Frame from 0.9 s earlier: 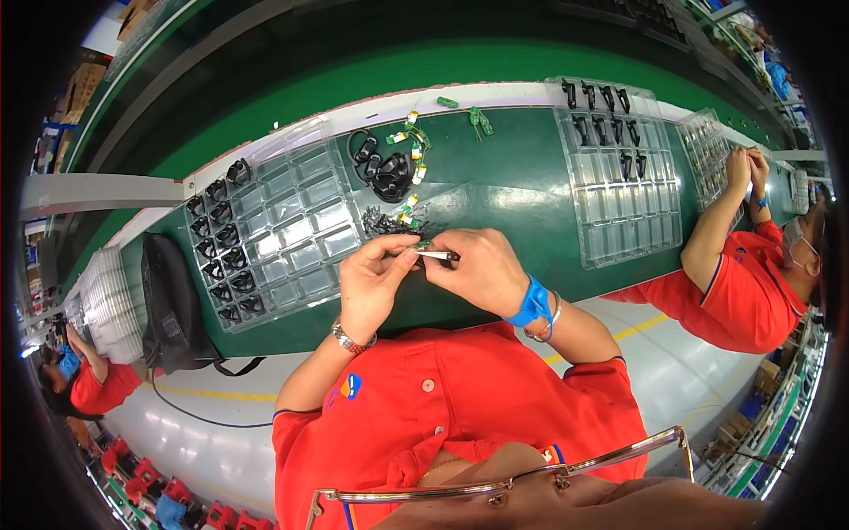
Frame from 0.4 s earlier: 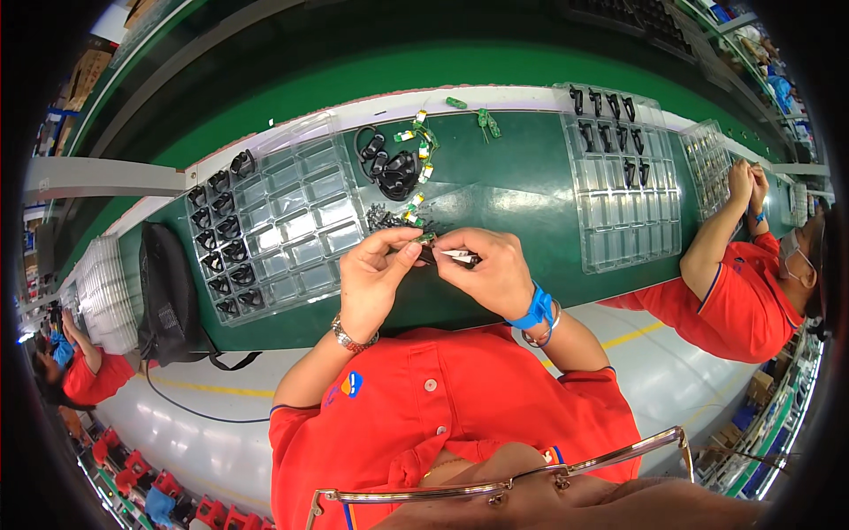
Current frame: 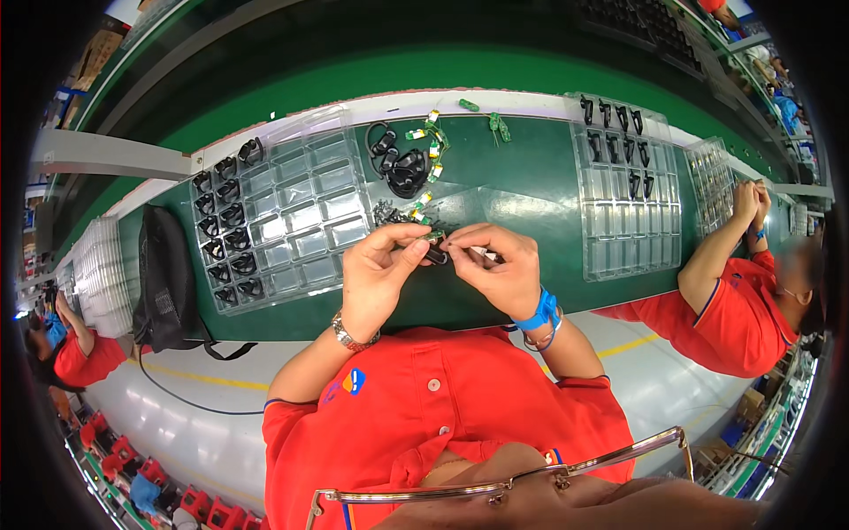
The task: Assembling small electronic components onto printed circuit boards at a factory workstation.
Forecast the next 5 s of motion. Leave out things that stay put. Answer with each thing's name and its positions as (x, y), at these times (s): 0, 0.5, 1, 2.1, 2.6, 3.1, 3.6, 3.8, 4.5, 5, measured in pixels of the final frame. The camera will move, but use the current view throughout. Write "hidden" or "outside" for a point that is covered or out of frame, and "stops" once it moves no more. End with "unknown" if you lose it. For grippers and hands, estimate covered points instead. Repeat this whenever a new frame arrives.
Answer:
black tweezers with white tips: (486, 256) (485, 258) (477, 246) (471, 240) (475, 240) (468, 247) (468, 243) (467, 238) (461, 245) (472, 237)

